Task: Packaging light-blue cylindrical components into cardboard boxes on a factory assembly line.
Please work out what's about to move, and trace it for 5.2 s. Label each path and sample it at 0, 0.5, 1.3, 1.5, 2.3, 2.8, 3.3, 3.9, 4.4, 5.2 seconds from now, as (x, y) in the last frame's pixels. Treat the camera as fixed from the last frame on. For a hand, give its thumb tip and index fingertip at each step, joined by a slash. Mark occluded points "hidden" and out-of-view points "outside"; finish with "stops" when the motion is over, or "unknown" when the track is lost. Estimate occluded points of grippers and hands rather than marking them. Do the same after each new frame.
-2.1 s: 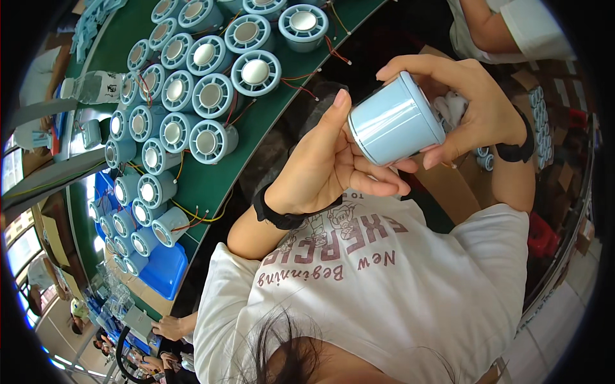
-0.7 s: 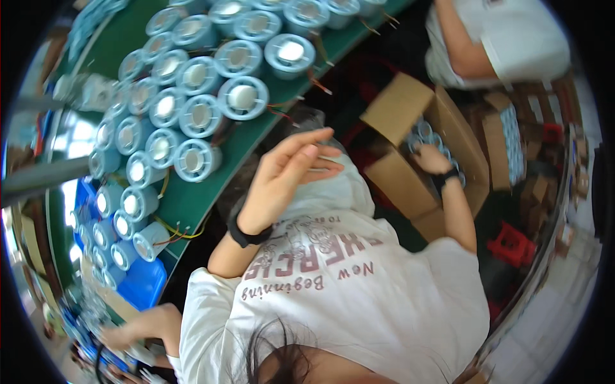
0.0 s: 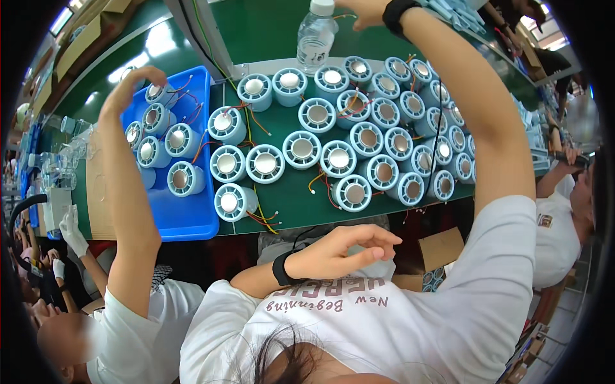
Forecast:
light-blue cylindrical component: hidden (387, 15) (443, 230) (441, 230) (440, 305) (429, 306) hidden hidden hidden hidden
light-blue cylindrical component: hidden (258, 40) (258, 40) (258, 40) (258, 40) (258, 40) (258, 40) (258, 40) (282, 32) (446, 196)
crumpled white cloth: hidden hidden (490, 238) (473, 247) hidden hidden hidden hidden hidden (481, 202)
left hand: (380, 251)/(397, 241) (379, 259)/(403, 232) (432, 222)/(435, 217) (425, 202)/(433, 234) (434, 220)/(432, 236) (431, 218)/(430, 227) (402, 239)/(412, 231) (344, 269)/(369, 259) (339, 260)/(365, 253) (403, 232)/(426, 193)
right hand: (352, 25)/(327, 8) (400, 27)/(394, 3) (469, 251)/(490, 194) (445, 256)/(465, 215) (437, 306)/(445, 304) (429, 300)/(436, 300) (512, 212)/(519, 183) outside (301, 34)/(268, 28) (451, 223)/(446, 160)

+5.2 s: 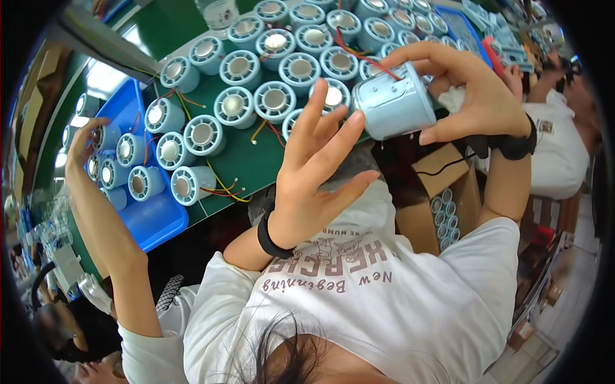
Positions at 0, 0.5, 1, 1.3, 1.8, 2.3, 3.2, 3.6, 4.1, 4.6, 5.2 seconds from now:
light-blue cylindrical component: (394, 102) (415, 156) (419, 167) (481, 191) (442, 255) (456, 251) hidden hidden hidden hidden hidden
light-blue cylindrical component: (87, 106) (87, 106) (87, 106) (87, 106) (87, 106) (87, 106) (87, 106) (87, 106) outside (214, 206) (231, 202)
crumpled white cloth: (452, 99) (453, 164) (452, 170) hidden hidden hidden hidden hidden hidden hidden hidden
left hand: (359, 167)/(356, 105) (401, 163)/(401, 138) (393, 137)/(416, 178) (413, 157)/(416, 168) (412, 168)/(415, 165) (338, 162)/(333, 136) (323, 213)/(328, 184) (265, 276)/(281, 248) (244, 241)/(254, 203) (271, 200)/(146, 155) (249, 217)/(216, 172)
right hand: (420, 138)/(379, 57) (460, 150)/(422, 125) (430, 210)/(421, 132) (477, 208)/(483, 183) (438, 258)/(444, 255) (462, 244)/(468, 245) unknown

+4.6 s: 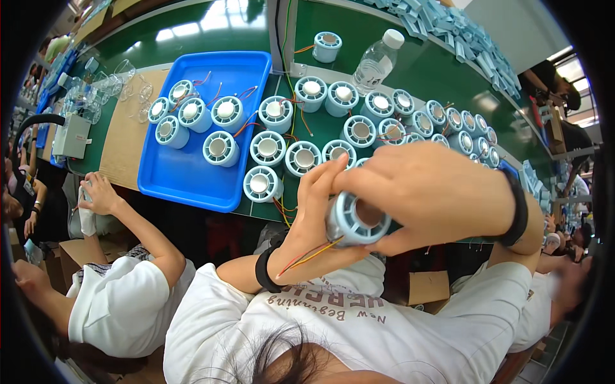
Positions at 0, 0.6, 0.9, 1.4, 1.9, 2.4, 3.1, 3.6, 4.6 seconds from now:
light-blue cylindrical component: (358, 217) (317, 216) (324, 207) (323, 194) (323, 194) (323, 194) (323, 194) (323, 194) (351, 205)
light-blue cylindrical component: (327, 46) (327, 46) (347, 41) (436, 168) (421, 256) (397, 258) (414, 272) (443, 329) hidden
crumpled white cloth: hidden hidden hidden (477, 104) (453, 211) (424, 238) (440, 268) (445, 341) hidden
left hand: (366, 233)/(344, 154) (314, 233)/(327, 189) (320, 225)/(324, 180) (323, 221)/(283, 182) (320, 235)/(257, 213) (370, 274)/(382, 259) (402, 250)/(411, 264) (394, 243)/(398, 221) (372, 220)/(352, 176)
right hand: (383, 229)/(351, 181) (374, 49)/(340, 28) (383, 56)/(354, 38) (452, 111)/(441, 77) (432, 249)/(418, 194) (407, 282)/(395, 234) (418, 297)/(432, 246) (430, 333)/(453, 325) (399, 293)/(406, 283)

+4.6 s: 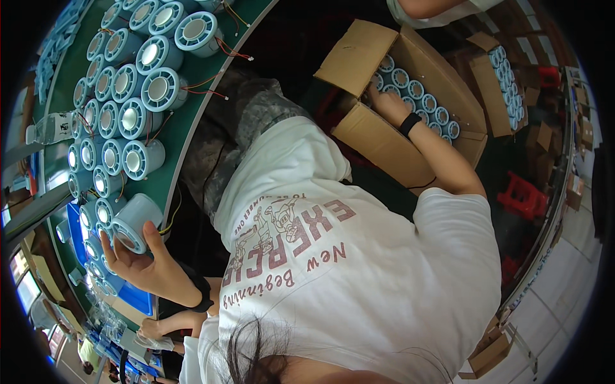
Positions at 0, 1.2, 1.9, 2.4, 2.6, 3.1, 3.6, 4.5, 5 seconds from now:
light-blue cylindrical component: (137, 223) (252, 160) (316, 142) (393, 114) (387, 108) hidden hidden hidden hidden
light-blue cylindrical component: hidden hidden hidden hidden hidden (38, 189) (38, 189) hidden (221, 132)
crumpled white cloth: hidden hidden (346, 124) hidden hidden hidden hidden hidden (219, 154)
left hand: (145, 216)/(106, 227) (258, 187)/(230, 109) (270, 182)/(253, 126) (219, 151)/(205, 123) (202, 156)/(193, 134) (155, 238)/(144, 233) (146, 263)/(134, 265) (150, 276)/(133, 277) (222, 213)/(156, 143)
right hand: (377, 102)/(369, 86) (262, 208)/(233, 132) (331, 147)/(309, 103) (395, 123)/(393, 102) (390, 120)/(382, 101) (342, 59)/(298, 39) unknown

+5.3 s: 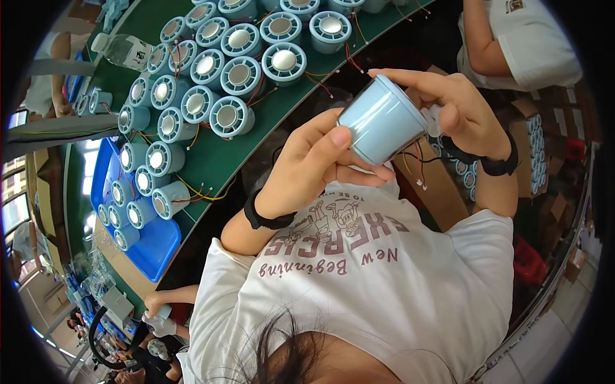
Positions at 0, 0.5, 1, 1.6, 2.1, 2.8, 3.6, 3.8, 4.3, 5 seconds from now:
light-blue cylindrical component: (381, 120) (443, 124) (444, 165) hidden hidden hidden hidden hidden hidden hidden
light-blue cylindrical component: (101, 101) hidden hidden hidden hidden (77, 58) (353, 120) (363, 119) (475, 140) (465, 155)
crumpled white cloth: (431, 120) (478, 132) (487, 113) (499, 79) outside outside (405, 109) (413, 114) (492, 151) (402, 147)
left hand: (348, 129)/(373, 115) (373, 116)/(385, 110) (366, 113)/(374, 103) (325, 140)/(343, 120) (266, 192)/(283, 163) (222, 195)/(245, 139) (352, 153)/(330, 123) (353, 143)/(358, 138) (336, 130)/(337, 106) (346, 151)/(353, 115)
right hand: (451, 124)/(380, 75) (462, 136)/(453, 103) (442, 166)/(452, 172) (463, 59)/(455, 35) (117, 24)/(99, 31) outside/(120, 4) (393, 144)/(363, 83) (391, 160)/(356, 79) (473, 154)/(481, 136) (456, 155)/(462, 145)

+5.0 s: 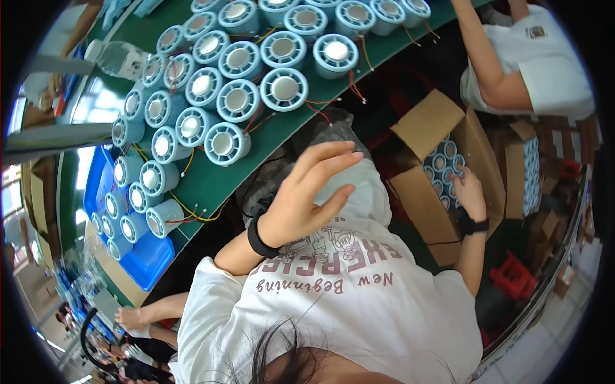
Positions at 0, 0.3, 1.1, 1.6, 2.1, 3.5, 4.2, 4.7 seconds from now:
light-blue cylindrical component: (334, 56) (334, 56) (367, 121) (354, 145) (343, 63) (340, 54) stops
light-blue cylindrical component: (284, 89) (284, 89) (284, 89) (284, 89) (284, 89) (322, 155) (374, 156) (459, 213)
crumpled white cloth: (400, 181) (321, 186) (318, 193) (303, 184) (295, 184) (284, 189) (311, 196) (338, 152)
left hand: (346, 186)/(355, 153) (339, 204)/(321, 134) (321, 167)/(341, 145) (348, 180)/(320, 140) (312, 170)/(309, 150) (335, 207)/(296, 143) (332, 184)/(342, 181) (345, 144)/(346, 114)
right hand: (450, 179)/(457, 169) (330, 208)/(301, 178) (370, 132)/(355, 72) (388, 198)/(349, 87) (335, 73)/(342, 37) (340, 157)/(312, 102) (392, 186)/(372, 112) (454, 215)/(460, 206)

